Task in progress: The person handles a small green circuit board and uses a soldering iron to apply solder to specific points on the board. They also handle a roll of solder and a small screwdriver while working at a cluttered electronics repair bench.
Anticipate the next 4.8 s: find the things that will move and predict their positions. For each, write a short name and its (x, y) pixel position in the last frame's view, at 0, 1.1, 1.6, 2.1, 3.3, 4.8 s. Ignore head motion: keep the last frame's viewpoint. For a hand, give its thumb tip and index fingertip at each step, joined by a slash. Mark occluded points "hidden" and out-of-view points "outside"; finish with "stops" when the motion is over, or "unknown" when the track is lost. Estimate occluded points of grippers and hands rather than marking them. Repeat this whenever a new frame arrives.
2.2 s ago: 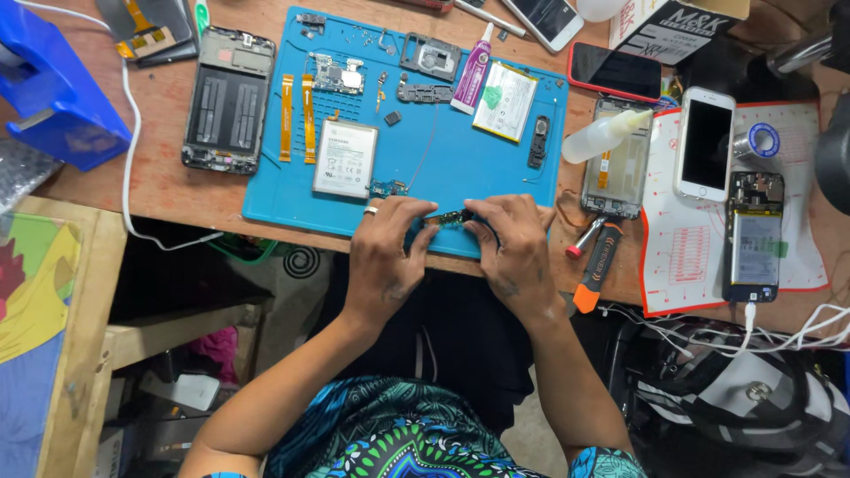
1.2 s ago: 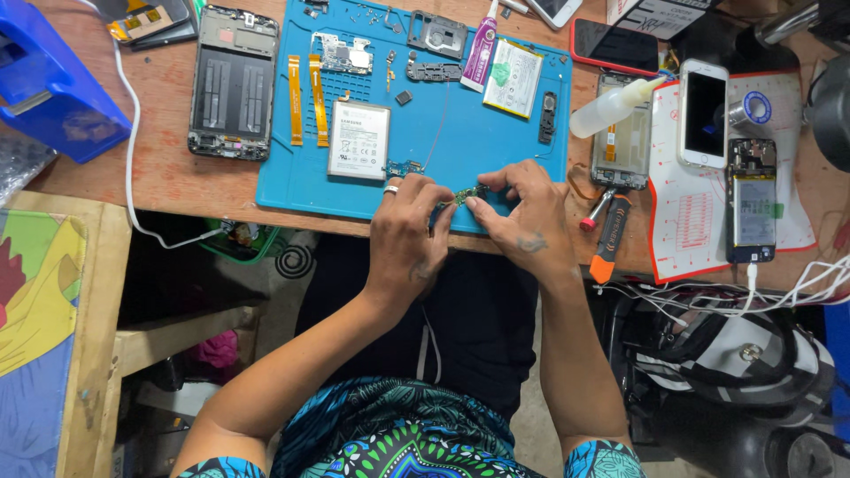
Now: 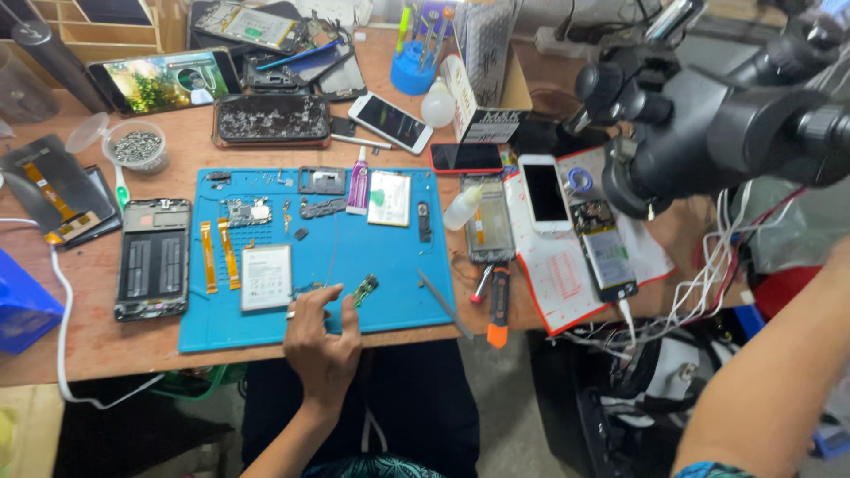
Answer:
metal tweezers: (445, 303) (445, 303) (445, 303) (445, 303) hidden (429, 282)
left hand: (347, 300)/(339, 291) (345, 289)/(339, 288) (348, 293)/(341, 290) (354, 307)/(341, 291) (340, 319)/(334, 300) (355, 310)/(349, 297)
right hand: (844, 233)/(819, 244) (823, 150)/(805, 163) unknown

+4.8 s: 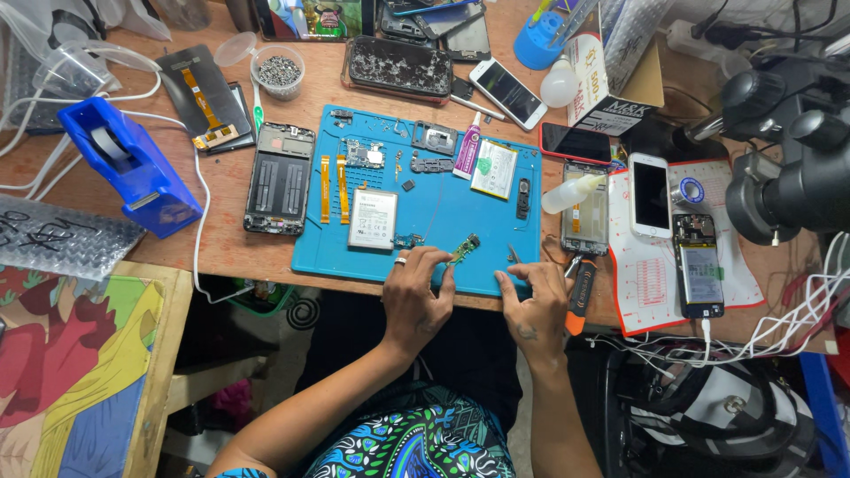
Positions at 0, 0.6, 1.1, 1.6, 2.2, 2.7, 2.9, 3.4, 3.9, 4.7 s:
metal tweezers: (517, 262) (518, 270) (539, 263) (557, 249) (562, 263) stops
right hand: (497, 276)/(510, 272) (517, 278)/(530, 270) (538, 274)/(545, 276) (553, 258)/(563, 260) (505, 261)/(511, 251) (501, 262)/(507, 253) (486, 263)/(492, 250) (476, 260)/(481, 244) (480, 260)/(490, 247) (555, 314)/(565, 309)

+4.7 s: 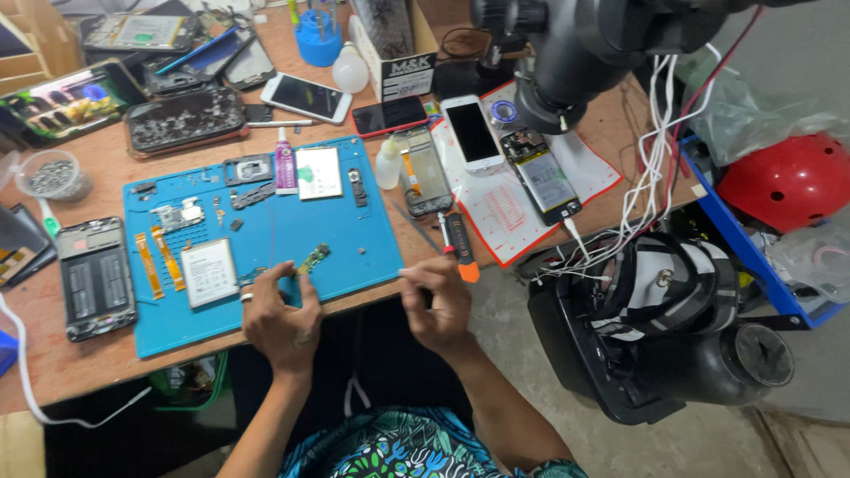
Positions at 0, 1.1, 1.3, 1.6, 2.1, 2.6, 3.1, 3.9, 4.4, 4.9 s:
opened black phone with exposed battery: (541, 175) (548, 170) (549, 165) (546, 156) (532, 156) stops
white sheet with red border: (505, 197) (505, 197) (505, 197) (505, 197) (505, 197) (505, 197) (505, 197) (505, 197) (519, 181) (520, 184)
left hand: (302, 277)/(289, 267) (305, 277)/(295, 267) (304, 276)/(294, 266) (306, 275)/(294, 265) (303, 280)/(292, 275) (295, 295)/(285, 293) stops
right hand: (411, 278)/(411, 269) (539, 211)/(582, 176) (542, 203)/(587, 168) (537, 193)/(581, 163) (486, 204)/(511, 180) (361, 269)/(361, 258) (444, 229)/(457, 205) (443, 220)/(451, 185) (471, 211)/(480, 185) (477, 178)/(480, 170)

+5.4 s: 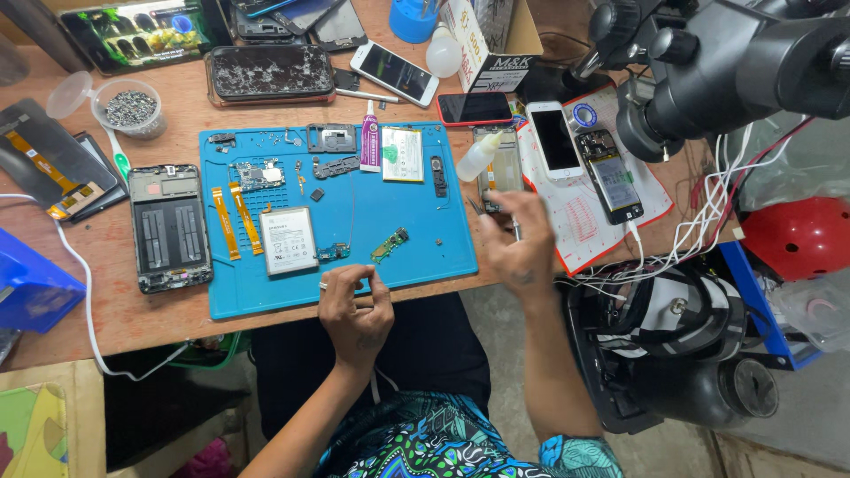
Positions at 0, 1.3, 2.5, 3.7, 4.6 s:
left hand: (372, 275)/(370, 270) (383, 260)/(377, 239) (387, 262)/(377, 242) (379, 270)/(372, 267) (373, 273)/(367, 271)
right hand: (485, 220)/(493, 196) (418, 232)/(414, 212) (454, 230)/(452, 219) (465, 160)/(472, 144) (438, 214)/(439, 205)

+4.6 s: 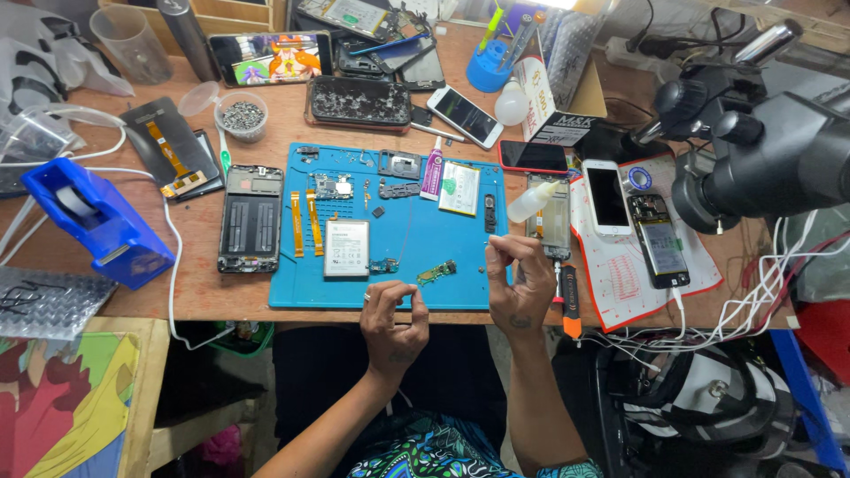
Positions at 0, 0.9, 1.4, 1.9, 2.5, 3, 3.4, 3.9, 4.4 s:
right hand: (487, 250)/(490, 242) (466, 269)/(469, 261) (474, 290)/(477, 294) (483, 291)/(459, 282) (552, 263)/(542, 250) (577, 181)/(572, 166) (568, 185)/(566, 168) (569, 171)/(573, 164) (592, 152)/(595, 148)

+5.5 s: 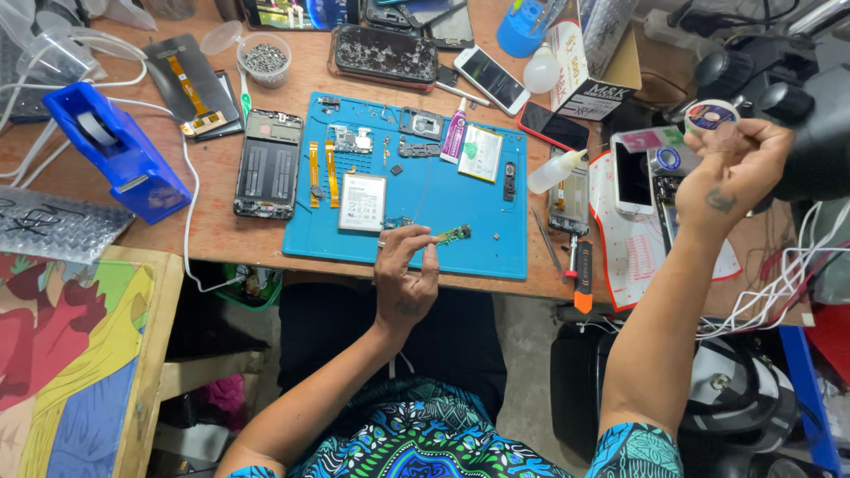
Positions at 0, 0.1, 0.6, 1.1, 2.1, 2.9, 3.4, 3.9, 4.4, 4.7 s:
round white and purple solder wick spool: (711, 117) (704, 115) (686, 114) (680, 120) (673, 123) (732, 166) (592, 128) (472, 192) (445, 223) (430, 221)
pink and green packaging card: (651, 138) (653, 131) (681, 102) (666, 105) (621, 118) (610, 107) (603, 100) stops
left hand: (429, 248)/(433, 242) (427, 243)/(430, 235) (330, 199)/(319, 177) (315, 165)/(313, 159) (616, 123)/(622, 109) (686, 112)/(677, 116) (586, 131)/(572, 143) (470, 188)/(474, 202) (444, 224)/(446, 237) (430, 215)/(431, 235)
right hand: (724, 124)/(734, 128) (718, 124)/(727, 129) (701, 119)/(711, 123) (695, 125)/(704, 129) (677, 133)/(667, 132) (716, 183)/(708, 166) (628, 196)/(639, 187) (639, 143)/(672, 105) (657, 112)/(663, 95) (679, 112)/(683, 94)

